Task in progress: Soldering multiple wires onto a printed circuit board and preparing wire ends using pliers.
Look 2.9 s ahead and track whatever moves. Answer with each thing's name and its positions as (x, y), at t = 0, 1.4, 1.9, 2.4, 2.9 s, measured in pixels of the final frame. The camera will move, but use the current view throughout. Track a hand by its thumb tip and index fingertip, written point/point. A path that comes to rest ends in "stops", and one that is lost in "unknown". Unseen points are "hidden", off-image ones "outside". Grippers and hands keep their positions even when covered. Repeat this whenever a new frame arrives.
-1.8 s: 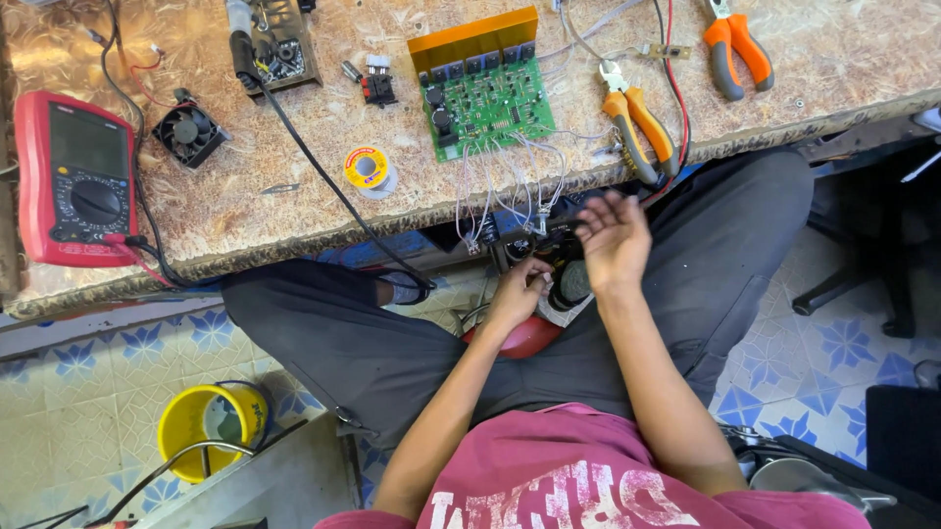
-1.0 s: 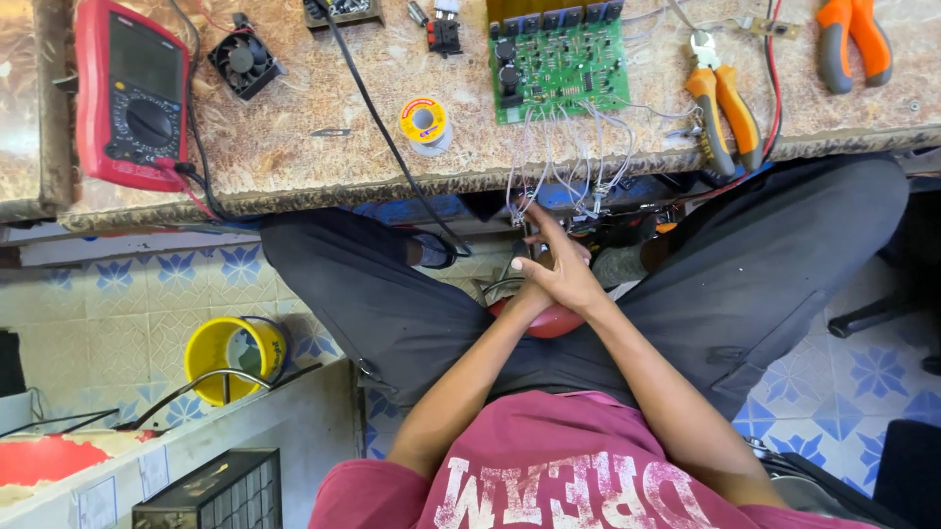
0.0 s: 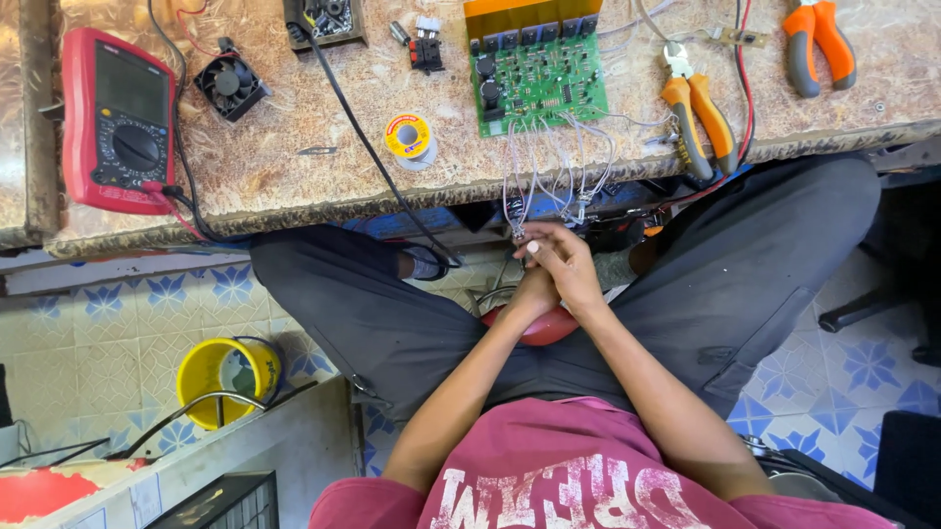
white ribbon cable with connector: (651, 21) (651, 21) outside outside outside
left hand: (544, 304)/(532, 293) (650, 258)/(661, 248) (633, 158)/(631, 122) (611, 140)/(615, 126) (608, 141)/(611, 131)
right hand: (530, 245)/(523, 226) outside/(684, 13) outside (617, 49)/(612, 46) outside

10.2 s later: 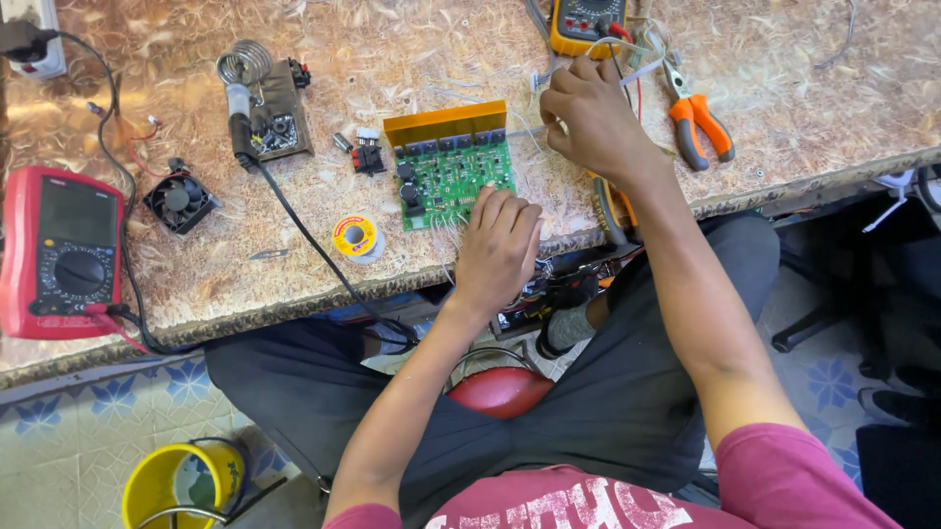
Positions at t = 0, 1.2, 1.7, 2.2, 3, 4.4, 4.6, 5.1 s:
white ribbon cable with connector: (635, 71) (646, 46) (585, 129) (518, 224) (473, 228) (535, 242) (544, 239) (541, 249)
left hand: (539, 222)/(538, 212) (534, 222)/(534, 216) (546, 234)/(542, 216) (485, 232)/(494, 230) (442, 198)/(455, 223) (508, 236)/(514, 244) (517, 237)/(515, 236) (515, 250)/(509, 259)
right hand: (552, 121)/(552, 121) (653, 22)/(637, 53) (618, 127)/(618, 147) (543, 219)/(544, 208) (492, 234)/(507, 246) (512, 244)/(517, 238) (524, 237)/(527, 232) (518, 250)/(528, 249)

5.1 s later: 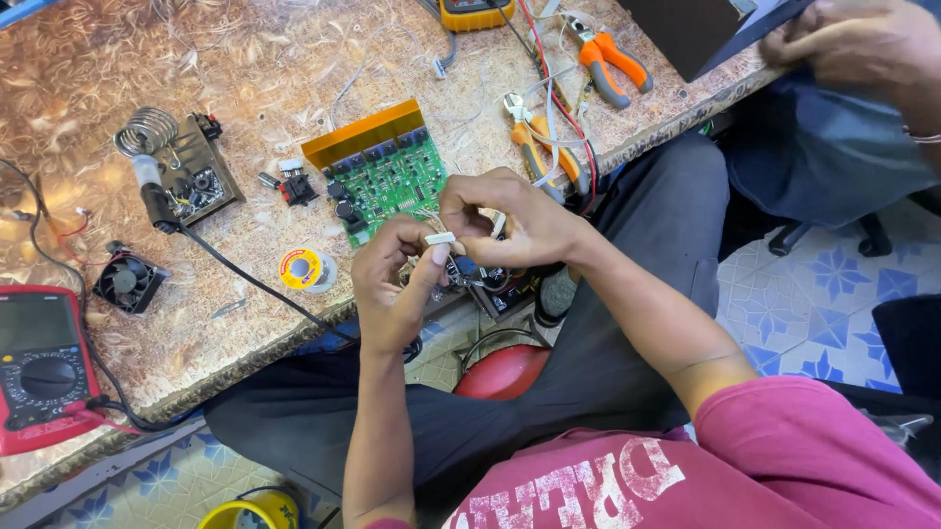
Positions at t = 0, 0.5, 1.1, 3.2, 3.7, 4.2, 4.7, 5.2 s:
green circuit board with orange heatsink and wires: (382, 175) (382, 175) (382, 175) (382, 175) (382, 175) (382, 175) (382, 175) (401, 179)
white ribbon cable with connector: (453, 238) (451, 231) (455, 240) (540, 237) (513, 245) (494, 242) (534, 129) (534, 129)
left hand: (444, 243)/(444, 253) (445, 233)/(446, 235) (440, 246)/(438, 246) (479, 330)/(493, 322) (451, 347)/(467, 337) (428, 343)/(439, 335) (458, 121)/(425, 68) (365, 120)/(352, 113)

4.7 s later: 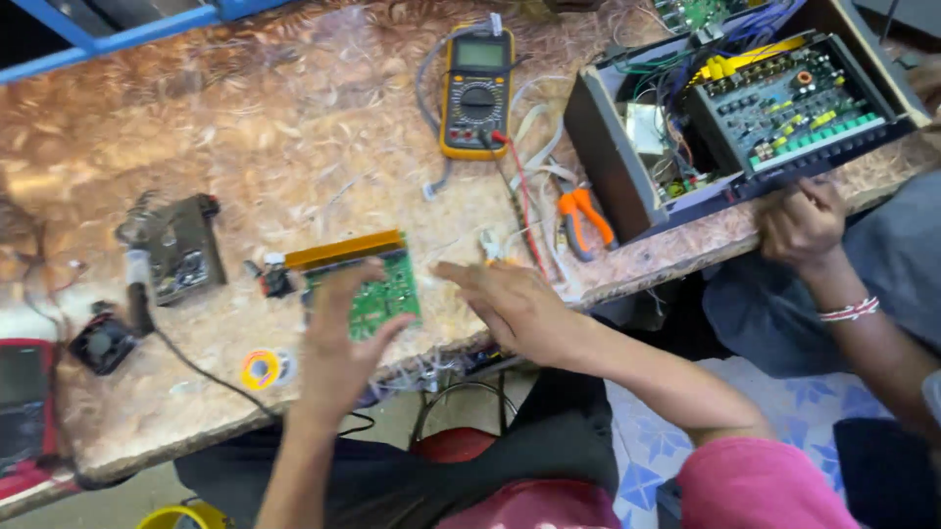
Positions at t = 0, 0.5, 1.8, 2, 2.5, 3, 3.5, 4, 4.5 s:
green circuit board with orange heatsink and wires: (362, 288) (368, 297) (341, 333) (307, 259) (251, 152) (274, 101) (262, 87) (272, 106) (281, 101)
left hand: (408, 312)/(378, 276) (333, 273)/(321, 264) (246, 340)/(210, 341) (198, 253)/(166, 257) (159, 134)/(145, 148) (200, 79)/(185, 83) (206, 76)/(133, 83) (223, 121)/(228, 100) (230, 119)/(227, 95)
right hand: (464, 295)/(437, 267) (642, 130)/(652, 92) (451, 306)/(419, 305) (414, 215)/(401, 211) (296, 158)/(305, 160) (293, 89)/(304, 94) (301, 84)/(303, 84) (304, 80)/(305, 78) (296, 53)/(305, 45)

